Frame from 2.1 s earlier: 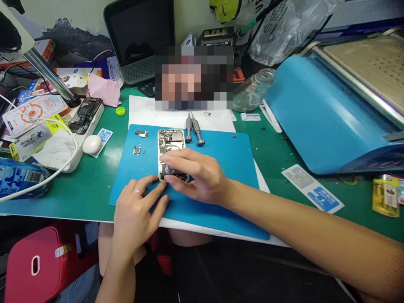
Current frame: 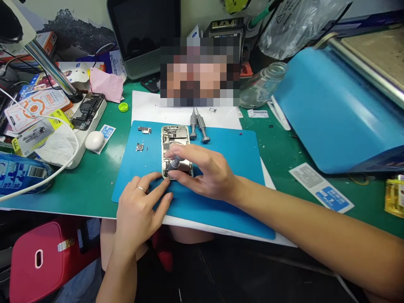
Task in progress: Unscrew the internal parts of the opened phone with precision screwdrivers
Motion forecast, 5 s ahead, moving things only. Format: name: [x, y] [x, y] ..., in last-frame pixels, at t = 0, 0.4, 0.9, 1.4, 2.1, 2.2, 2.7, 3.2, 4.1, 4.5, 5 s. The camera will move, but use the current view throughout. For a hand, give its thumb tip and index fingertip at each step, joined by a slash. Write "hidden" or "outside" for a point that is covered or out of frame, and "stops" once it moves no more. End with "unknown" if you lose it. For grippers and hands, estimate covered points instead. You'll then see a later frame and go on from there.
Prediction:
grey precision screwdriver: [174, 163] [182, 157] [180, 163] [181, 164] [186, 159] [186, 159] [185, 159] [185, 158] [187, 153] [190, 150] [185, 149]
left hand: [168, 193]/[170, 180] [168, 193]/[170, 180] [169, 196]/[173, 178] [169, 196]/[172, 180] [154, 182]/[152, 171] [152, 181]/[148, 170] [153, 181]/[146, 168] [154, 180]/[143, 166] [153, 180]/[142, 165] [161, 186]/[156, 170] [169, 195]/[172, 174]
right hand: [171, 174]/[172, 152] [176, 168]/[183, 141] [175, 175]/[183, 149] [176, 176]/[185, 152] [180, 171]/[195, 144] [179, 171]/[194, 144] [179, 171]/[190, 143] [179, 170]/[190, 144] [179, 166]/[190, 142] [178, 161]/[191, 135] [176, 161]/[179, 135]

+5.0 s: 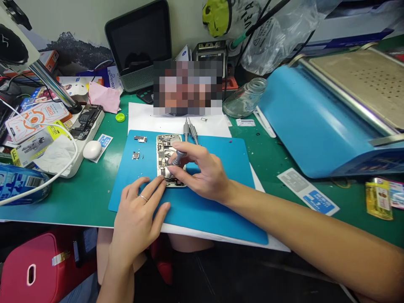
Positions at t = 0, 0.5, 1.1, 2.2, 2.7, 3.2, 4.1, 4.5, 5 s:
grey precision screwdriver: [178, 158] [178, 158] [179, 157] [178, 157] [181, 156] [181, 155] [183, 155] stops
right hand: [170, 169]/[171, 146] [170, 170]/[172, 145] [171, 168]/[175, 143] [170, 168]/[172, 145] [172, 168]/[176, 142] [172, 166]/[176, 141] [172, 167]/[178, 141] [175, 165]/[182, 140] [174, 164]/[179, 140]

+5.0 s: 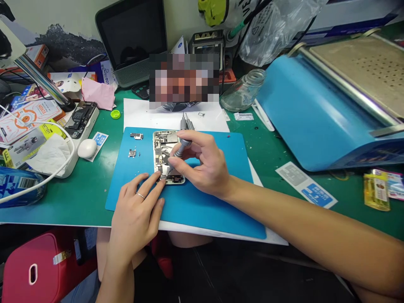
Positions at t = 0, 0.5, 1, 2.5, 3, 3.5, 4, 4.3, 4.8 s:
grey precision screwdriver: [180, 150] [179, 150] [178, 150] [232, 107] [211, 120] [207, 125] [206, 126] [196, 121] [196, 121]
dark grey precision screwdriver: [189, 124] [189, 124] [189, 124] [189, 124] [189, 124] [189, 124] [189, 124] [189, 124] [189, 132]
right hand: [170, 161]/[175, 137] [170, 161]/[175, 137] [170, 161]/[175, 137] [209, 120]/[227, 93] [204, 125]/[197, 128] [202, 128]/[190, 126] [202, 130]/[191, 130] [198, 136]/[188, 132] [192, 137]/[184, 138]

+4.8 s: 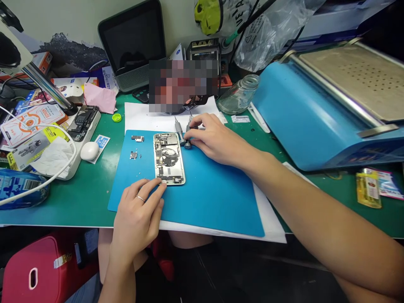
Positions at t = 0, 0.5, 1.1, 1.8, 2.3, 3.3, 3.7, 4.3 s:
dark grey precision screwdriver: [189, 135] [192, 137] [213, 113] [203, 122] [207, 123] [163, 172] [183, 152] [180, 150]
left hand: [159, 200]/[168, 185] [159, 200]/[167, 185] [159, 200]/[167, 185] [161, 202]/[168, 185] [161, 202]/[170, 183] [159, 200]/[163, 197] [155, 185]/[152, 177] [162, 176]/[161, 172]
right hand: [191, 139]/[184, 140] [194, 138]/[187, 140] [205, 114]/[203, 116] [198, 125]/[197, 103] [197, 133]/[200, 102] [164, 179]/[161, 170] [176, 162]/[186, 135] [178, 156]/[183, 131]

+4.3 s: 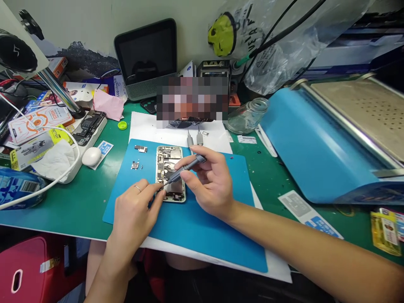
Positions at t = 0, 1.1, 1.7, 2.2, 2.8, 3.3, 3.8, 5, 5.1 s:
left hand: [163, 190]/[162, 186] [162, 191]/[160, 193] [161, 191]/[159, 195] [162, 191]/[160, 196] [161, 192]/[159, 197] [163, 192]/[160, 196] [164, 193]/[160, 190] [164, 209]/[165, 194] [165, 210]/[165, 193]
right hand: [182, 174]/[190, 150] [181, 177]/[189, 155] [180, 179]/[187, 157] [179, 180]/[187, 156] [177, 181]/[183, 152] [176, 182]/[184, 154] [179, 177]/[191, 147] [182, 180]/[192, 158] [180, 183]/[190, 160]

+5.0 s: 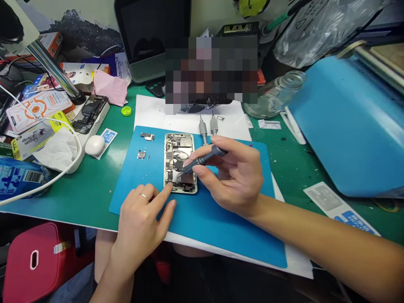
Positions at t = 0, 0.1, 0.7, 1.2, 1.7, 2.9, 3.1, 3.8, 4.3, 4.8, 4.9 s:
dark grey precision screwdriver: [200, 161] [198, 164] [193, 170] [190, 173] [190, 173] [187, 177] [187, 176] [185, 180] [188, 173] [186, 179] [186, 177]
right hand: [194, 170]/[212, 143] [192, 173]/[209, 145] [186, 180]/[196, 156] [191, 179]/[197, 160] [187, 181]/[197, 164] [188, 182]/[183, 168] [192, 183]/[183, 168] [191, 182]/[181, 173] [187, 178]/[184, 166] [188, 183]/[183, 174] [186, 182]/[182, 172]

